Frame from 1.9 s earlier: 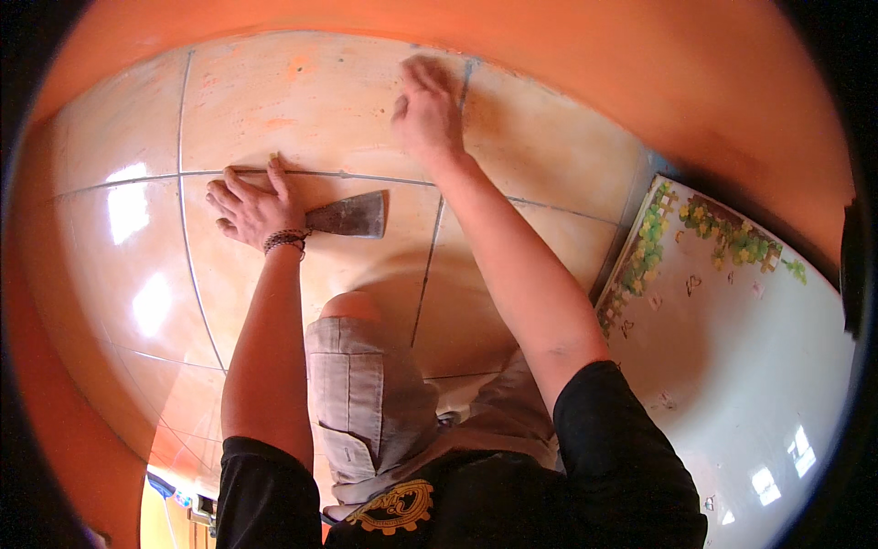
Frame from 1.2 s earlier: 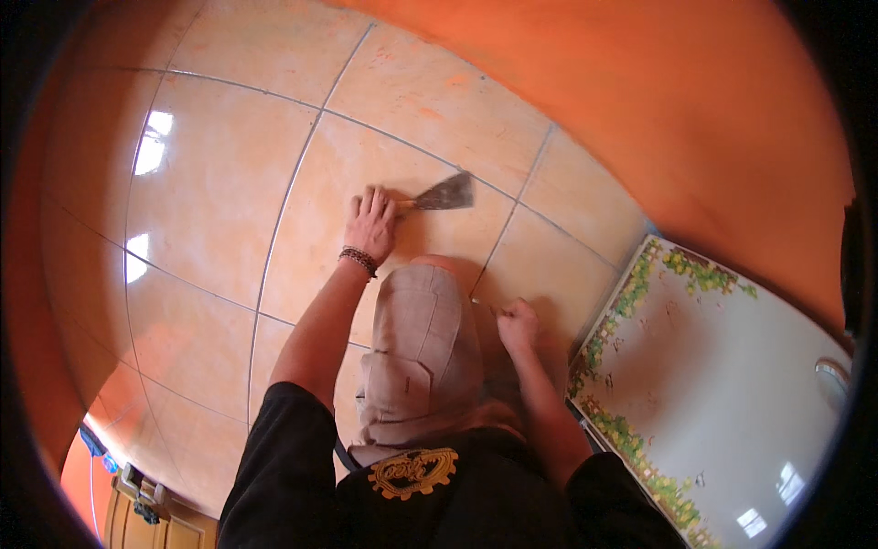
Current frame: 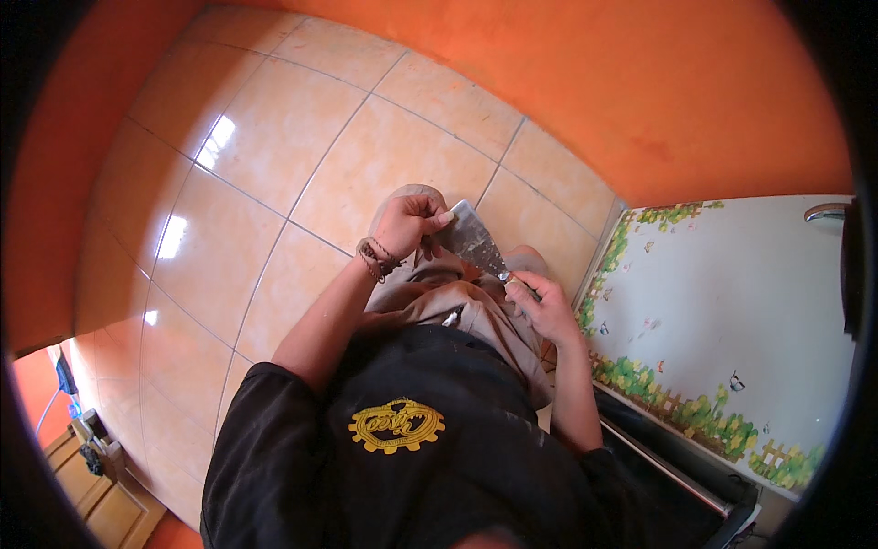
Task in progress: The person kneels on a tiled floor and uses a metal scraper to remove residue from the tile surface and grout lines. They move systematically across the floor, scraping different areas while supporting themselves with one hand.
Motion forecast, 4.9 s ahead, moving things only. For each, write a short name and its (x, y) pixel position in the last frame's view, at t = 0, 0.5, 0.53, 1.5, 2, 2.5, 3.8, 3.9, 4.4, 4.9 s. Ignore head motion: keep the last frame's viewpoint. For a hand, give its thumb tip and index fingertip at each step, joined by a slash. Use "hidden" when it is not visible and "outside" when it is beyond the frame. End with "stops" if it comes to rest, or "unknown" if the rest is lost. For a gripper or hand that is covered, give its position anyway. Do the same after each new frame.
metal scraper: (491, 261) (522, 171) (526, 165) (487, 99) (485, 97) (455, 78) (418, 58) (417, 56) (393, 47) (380, 42)
left hand: (450, 213)/(442, 222) (426, 149)/(419, 162) (414, 140)/(407, 155) (398, 144)/(369, 129) stops
right hand: (512, 285)/(509, 275) (540, 180)/(538, 169) (543, 172)/(541, 163) (504, 100)/(499, 96) (500, 98)/(495, 95) (469, 79)/(469, 79) (431, 59)/(431, 60) (427, 56)/(427, 57) (405, 49)/(405, 51) (392, 42)/(391, 43)

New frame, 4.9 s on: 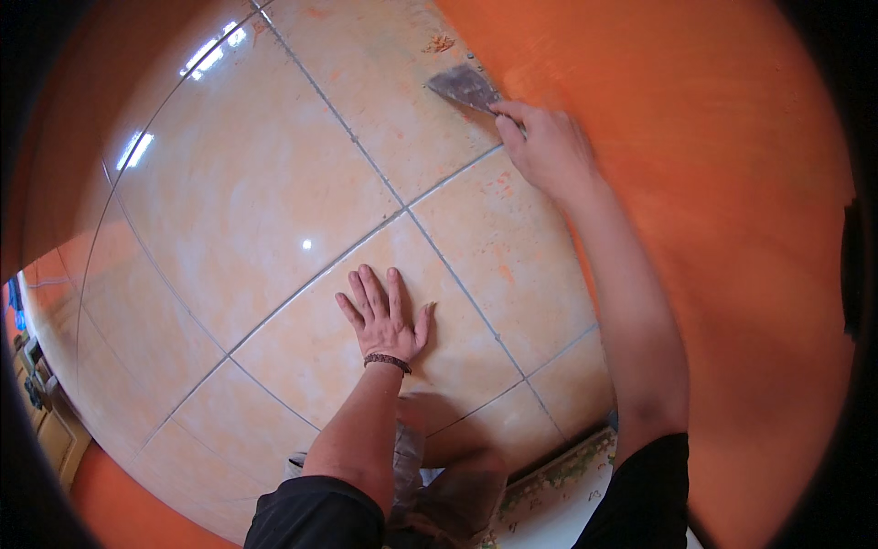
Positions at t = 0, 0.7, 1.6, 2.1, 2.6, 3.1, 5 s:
metal scraper: (484, 99) (475, 91) (433, 98) (481, 291) (347, 289) (214, 300) (229, 391)
left hand: (425, 308)/(387, 269) (429, 309)/(390, 269) (435, 306)/(398, 268) (345, 293)/(320, 265) (202, 289)/(173, 282) (212, 304)/(187, 291) (141, 301)/(124, 301)
right hand: (508, 121)/(503, 111) (493, 101)/(488, 93) (454, 129)/(460, 119) (488, 336)/(496, 314) (363, 326)/(369, 300) (213, 308)/(217, 286) (235, 418)/(238, 390)

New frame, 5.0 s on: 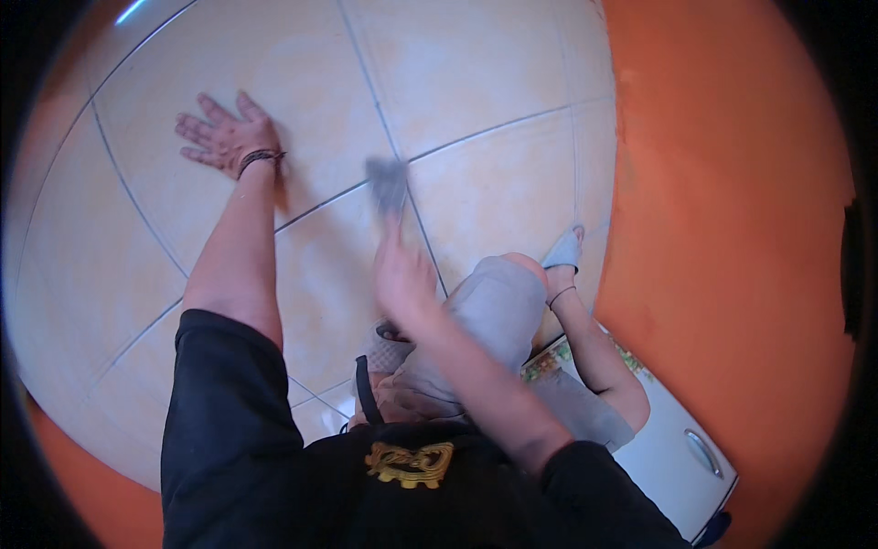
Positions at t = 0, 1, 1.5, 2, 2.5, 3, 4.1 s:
metal scraper: (391, 203) (482, 290) (548, 246) (569, 206) (544, 135) (577, 136) (586, 72)
left hand: (245, 89)/(201, 90) (237, 86)/(186, 95) (230, 85)/(181, 93) (229, 94)/(184, 102) outside outside outside
right hand: (392, 237)/(403, 203) (484, 301)/(489, 286) (531, 268)/(537, 257) (558, 230)/(561, 219) (544, 171)/(546, 154) (595, 161)/(587, 140) (595, 90)/(585, 74)

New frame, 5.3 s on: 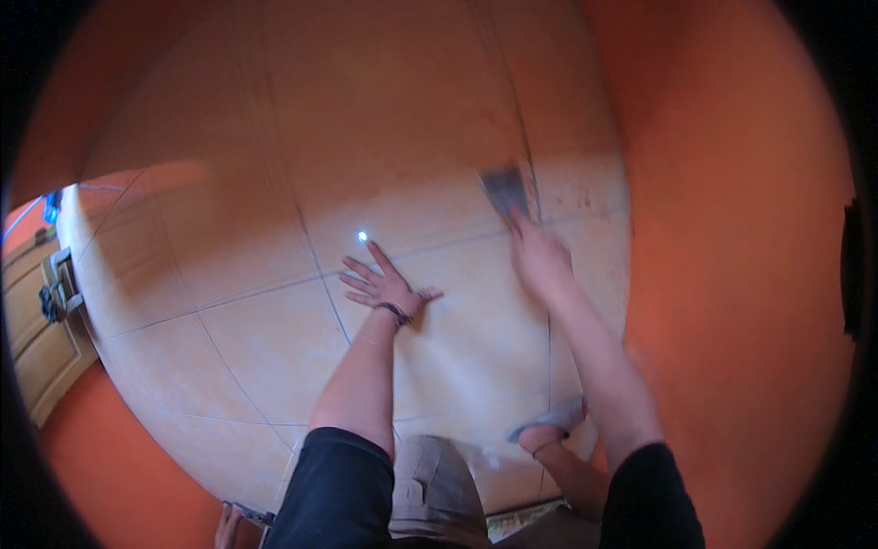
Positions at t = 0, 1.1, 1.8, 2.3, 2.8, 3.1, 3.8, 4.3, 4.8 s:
metal scraper: (513, 207) hidden (532, 501) (466, 515) (441, 497) (435, 501) outside (423, 514) (258, 421)
left hand: (438, 293)/(365, 246) (449, 288)/(381, 237) (379, 383)/(352, 361) (379, 451)/(346, 438) (377, 444)/(345, 426) (367, 432)/(362, 419) (360, 442)/(364, 435) (295, 429)/(290, 429) (239, 427)/(233, 435)
right hand: (516, 224)/(513, 205) (489, 422)/(495, 405) (523, 500)/(527, 482) (469, 524)/(475, 509) (465, 516)/(479, 504) (473, 523)/(492, 509) outside/(483, 545) (436, 531)/(437, 516) (272, 437)/(258, 427)

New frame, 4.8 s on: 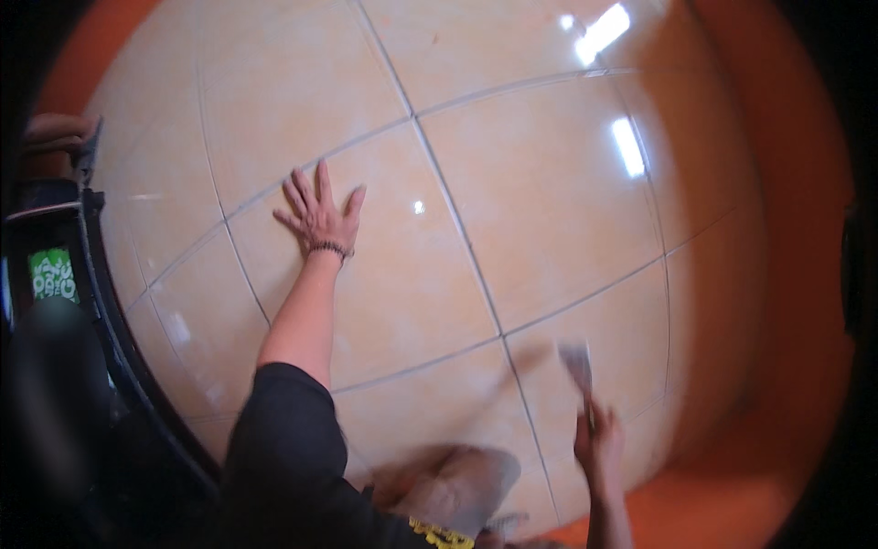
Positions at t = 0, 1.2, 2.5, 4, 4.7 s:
metal scraper: (583, 380) (439, 117) (426, 86) (449, 36) (449, 36)
left hand: (353, 199)/(313, 173) (359, 213)/(322, 188) (299, 117)/(261, 110) (300, 121)/(264, 114) unknown
right hand: (581, 417)/(587, 390) (456, 140)/(436, 107) (431, 99)/(420, 79) (352, 30)/(362, 15) (350, 29)/(357, 8)

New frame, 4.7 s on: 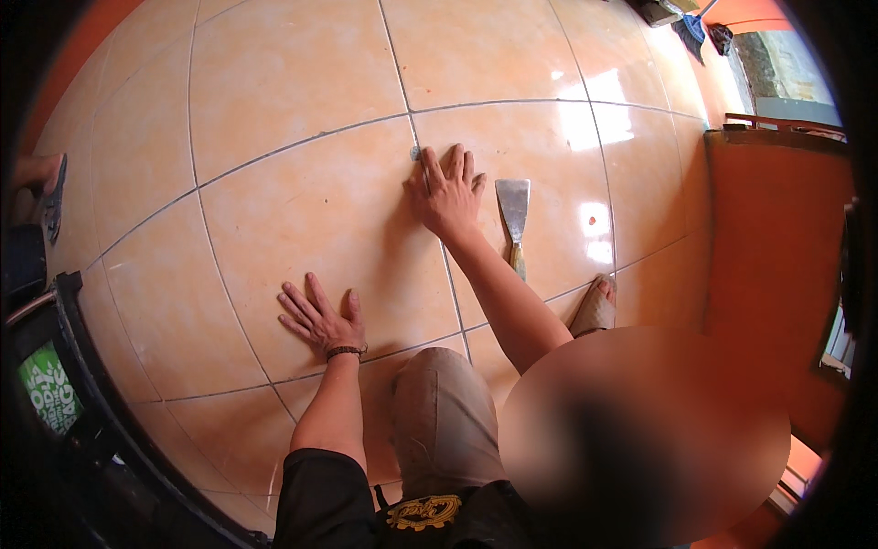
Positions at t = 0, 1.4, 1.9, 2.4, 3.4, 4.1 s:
metal scraper: (516, 232) (611, 230) (651, 209) (670, 235) (678, 240) (694, 225)
right hand: (415, 186)/(425, 152) (599, 252)/(598, 240) (636, 228)/(634, 221) (673, 235)/(670, 230) (676, 248)/(672, 244) (680, 223)/(675, 222)

